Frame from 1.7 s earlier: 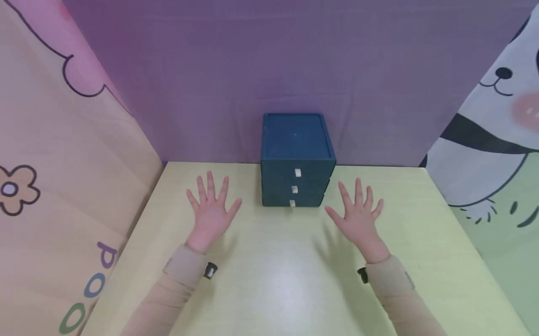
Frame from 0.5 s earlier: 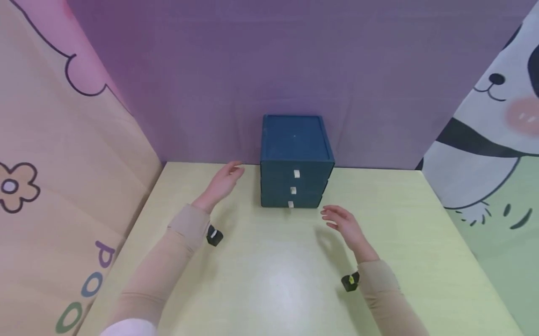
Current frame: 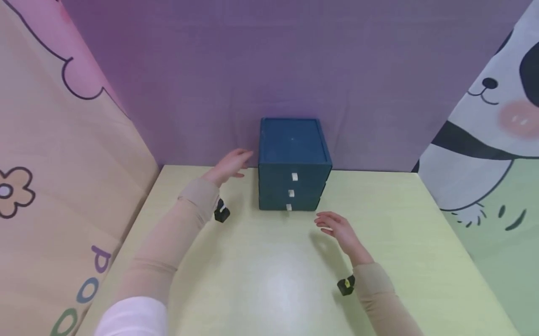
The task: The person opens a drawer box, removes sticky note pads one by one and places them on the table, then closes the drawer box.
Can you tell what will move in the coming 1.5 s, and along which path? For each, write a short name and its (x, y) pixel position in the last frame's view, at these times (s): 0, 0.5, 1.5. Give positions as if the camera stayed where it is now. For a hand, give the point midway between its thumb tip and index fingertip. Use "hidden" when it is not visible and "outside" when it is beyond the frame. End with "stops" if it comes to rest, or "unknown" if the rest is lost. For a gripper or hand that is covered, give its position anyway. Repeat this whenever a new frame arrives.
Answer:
left hand: (253, 152) (266, 150) (267, 150)
right hand: (320, 215) (314, 216) (298, 187)

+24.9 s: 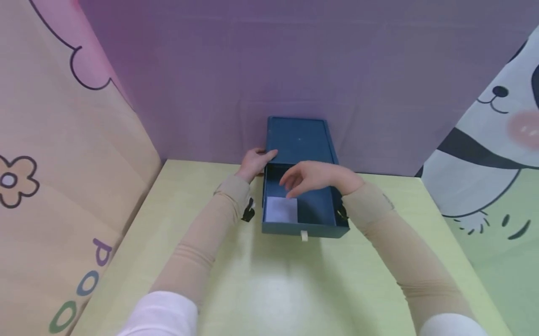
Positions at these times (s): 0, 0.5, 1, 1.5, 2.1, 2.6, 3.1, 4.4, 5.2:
lavender sticky note pad: (281, 210) (281, 210) (281, 210) (281, 210) (281, 211) (282, 207) (284, 203) (287, 197) (288, 189)
right hand: (284, 190) (284, 201) (289, 209) (289, 211) (291, 208) (292, 200) (294, 192) (294, 186) (297, 178)

